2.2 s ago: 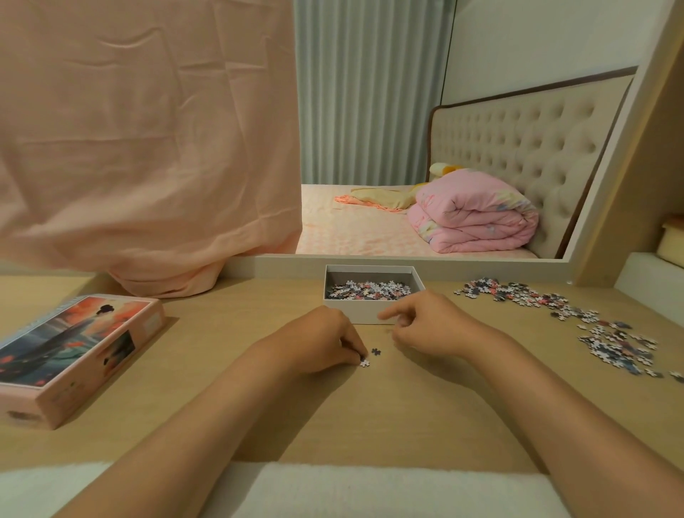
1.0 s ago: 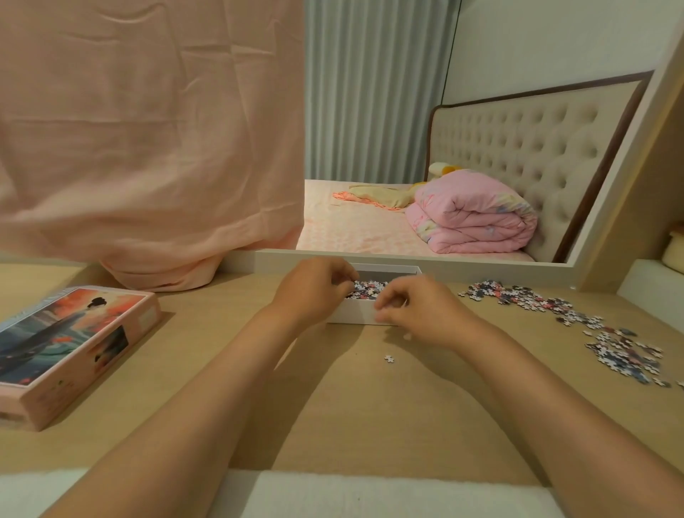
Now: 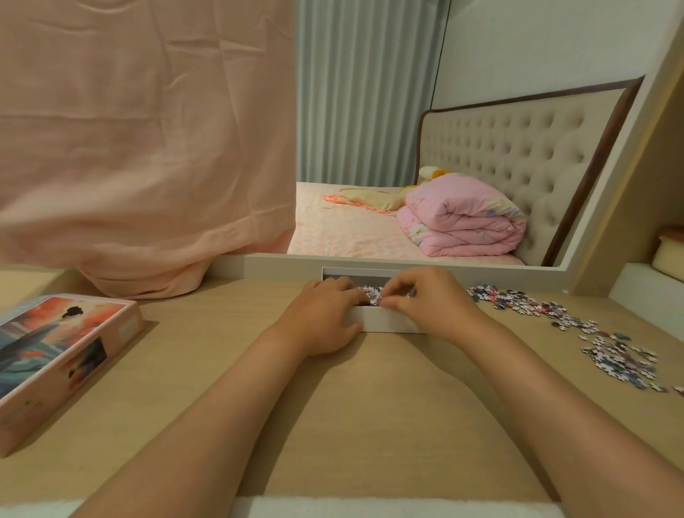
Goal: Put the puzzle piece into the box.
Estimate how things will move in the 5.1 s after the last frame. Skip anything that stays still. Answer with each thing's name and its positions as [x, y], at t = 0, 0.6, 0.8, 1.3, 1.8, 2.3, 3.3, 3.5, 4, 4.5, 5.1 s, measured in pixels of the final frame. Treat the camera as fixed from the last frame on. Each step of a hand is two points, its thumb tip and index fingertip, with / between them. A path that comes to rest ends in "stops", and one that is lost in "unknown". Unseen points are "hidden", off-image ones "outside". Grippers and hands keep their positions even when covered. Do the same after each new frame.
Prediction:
pile of loose puzzle pieces: [582, 326] [582, 326] [582, 326] [582, 326] [548, 313] [534, 329] [528, 342] [531, 341] [525, 363] [517, 371] [485, 395]
left hand: [359, 319]/[370, 294] [357, 325]/[362, 285] [362, 321]/[358, 281] [481, 309]/[479, 271] [524, 325]/[488, 288] [533, 310]/[507, 280] [519, 307]/[508, 289] [515, 295]/[506, 282] [541, 333]/[527, 317] [537, 370]/[513, 329] [481, 390]/[460, 341]
right hand: [382, 299]/[382, 301] [357, 305]/[357, 282] [357, 309]/[356, 287] [490, 319]/[484, 295] [573, 345]/[582, 318] [557, 307]/[557, 294] [524, 294]/[507, 283] [532, 295]/[510, 289] [531, 332]/[515, 309] [543, 355]/[537, 330] [471, 342]/[461, 317]

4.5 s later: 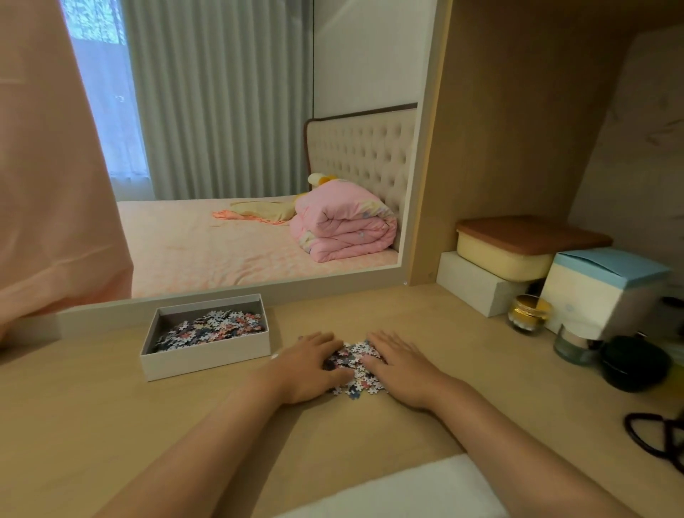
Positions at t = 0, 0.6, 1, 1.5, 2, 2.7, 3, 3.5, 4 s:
pile of loose puzzle pieces: [356, 368] [321, 402] [321, 395] [244, 428] [233, 421] [234, 430] [236, 427] [205, 427] [206, 414]
left hand: [355, 369]/[344, 333] [294, 405]/[289, 359] [292, 398]/[279, 347] [241, 366]/[246, 344] [211, 367]/[218, 329] [241, 493]/[241, 369] [236, 493]/[243, 379] [185, 509]/[208, 371] [177, 460]/[181, 366]
right hand: [363, 352]/[365, 329] [297, 358]/[296, 333] [331, 342]/[318, 331] [240, 397]/[238, 371] [233, 390]/[239, 359] [225, 403]/[238, 376] [245, 362]/[219, 349] [196, 469]/[217, 378] [202, 442]/[218, 365]

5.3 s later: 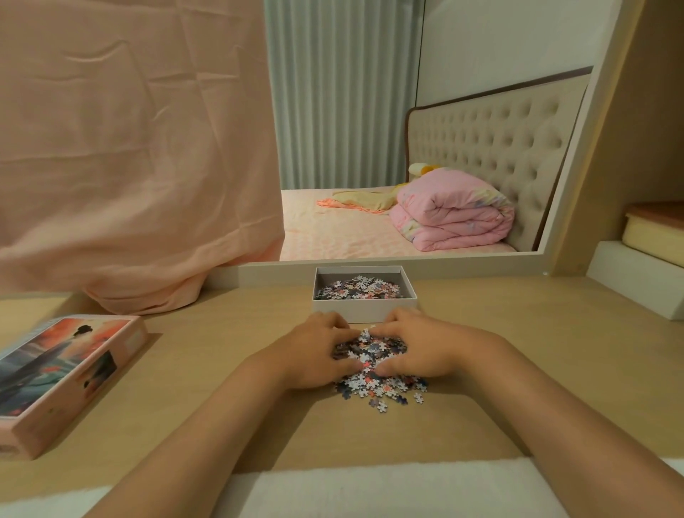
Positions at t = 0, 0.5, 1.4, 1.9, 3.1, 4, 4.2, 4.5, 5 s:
left hand: [364, 359]/[361, 326] [358, 345]/[362, 338] [347, 288]/[355, 292] [351, 313]/[356, 310] [358, 328]/[354, 316] [343, 285]/[348, 285] [355, 287]/[359, 287] [379, 366]/[383, 328] [367, 351]/[375, 338]
right hand: [372, 367]/[367, 325] [369, 350]/[365, 341] [372, 279]/[364, 279] [361, 320]/[352, 310] [369, 329]/[367, 323] [357, 283]/[352, 287] [370, 293]/[360, 293] [402, 389]/[377, 332] [368, 357]/[370, 340]

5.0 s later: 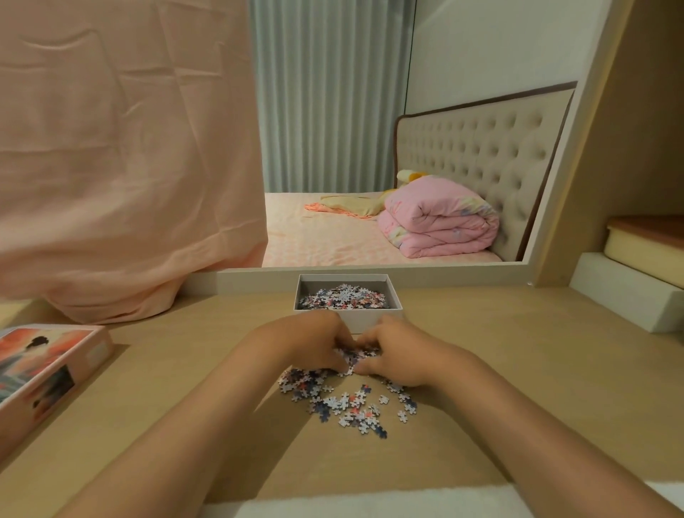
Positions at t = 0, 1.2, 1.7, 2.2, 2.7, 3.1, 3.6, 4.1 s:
left hand: [350, 365]/[359, 350] [332, 296]/[333, 274] [333, 313]/[333, 286] [333, 320]/[332, 289] [343, 304]/[341, 291] [345, 369]/[342, 351] [344, 384]/[338, 350] [343, 393]/[339, 348]
right hand: [351, 371]/[353, 352] [344, 287]/[331, 284] [336, 295]/[333, 287] [335, 312]/[333, 299] [354, 308]/[336, 309] [368, 348]/[340, 344] [360, 393]/[351, 351] [341, 407]/[352, 345]

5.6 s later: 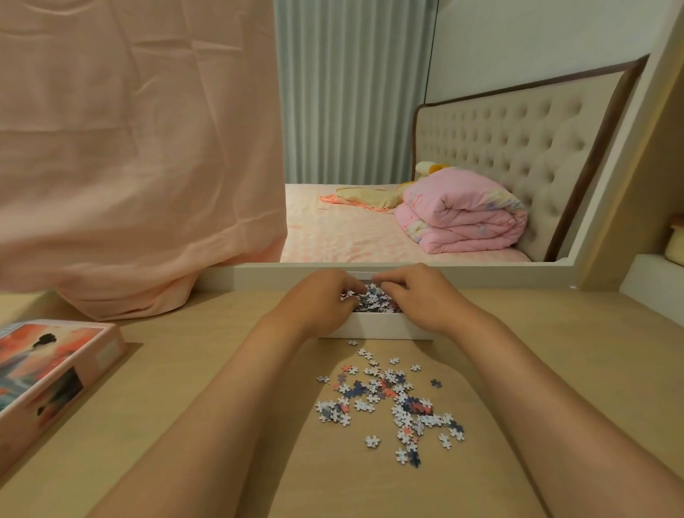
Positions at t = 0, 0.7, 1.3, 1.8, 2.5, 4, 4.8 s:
left hand: [359, 294]/[368, 286] [365, 321]/[365, 282] [339, 328]/[341, 318] [362, 396]/[373, 367] [405, 458]/[392, 361] [375, 297]/[367, 292] [342, 319]/[357, 316]
right hand: [384, 283]/[370, 279] [366, 303]/[360, 284] [365, 349]/[334, 345] [407, 357]/[385, 350] [429, 431]/[407, 377] [379, 299]/[375, 288] [375, 322]/[364, 320]

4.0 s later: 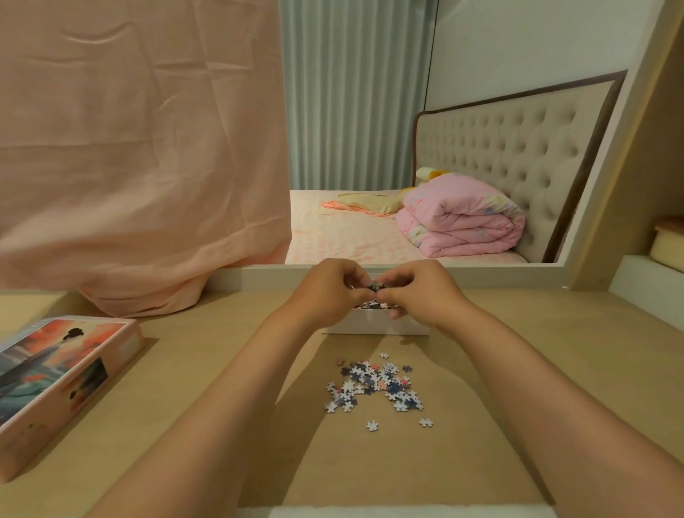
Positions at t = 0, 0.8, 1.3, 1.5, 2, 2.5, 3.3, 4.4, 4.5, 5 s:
left hand: [374, 294]/[367, 289] [344, 315]/[358, 313] [365, 356]/[368, 347] [378, 413]/[370, 355] [384, 410]/[373, 357] [372, 394]/[368, 358] [372, 304]/[367, 293] [386, 409]/[368, 362] [385, 414]/[380, 368] [390, 394]/[384, 366]
right hand: [378, 296]/[375, 286] [375, 317]/[365, 316] [388, 353]/[371, 355] [400, 370]/[371, 365] [403, 411]/[386, 368] [380, 397]/[375, 362] [374, 302]/[372, 291] [397, 376]/[376, 377] [394, 377]/[376, 376] [399, 394]/[398, 385]

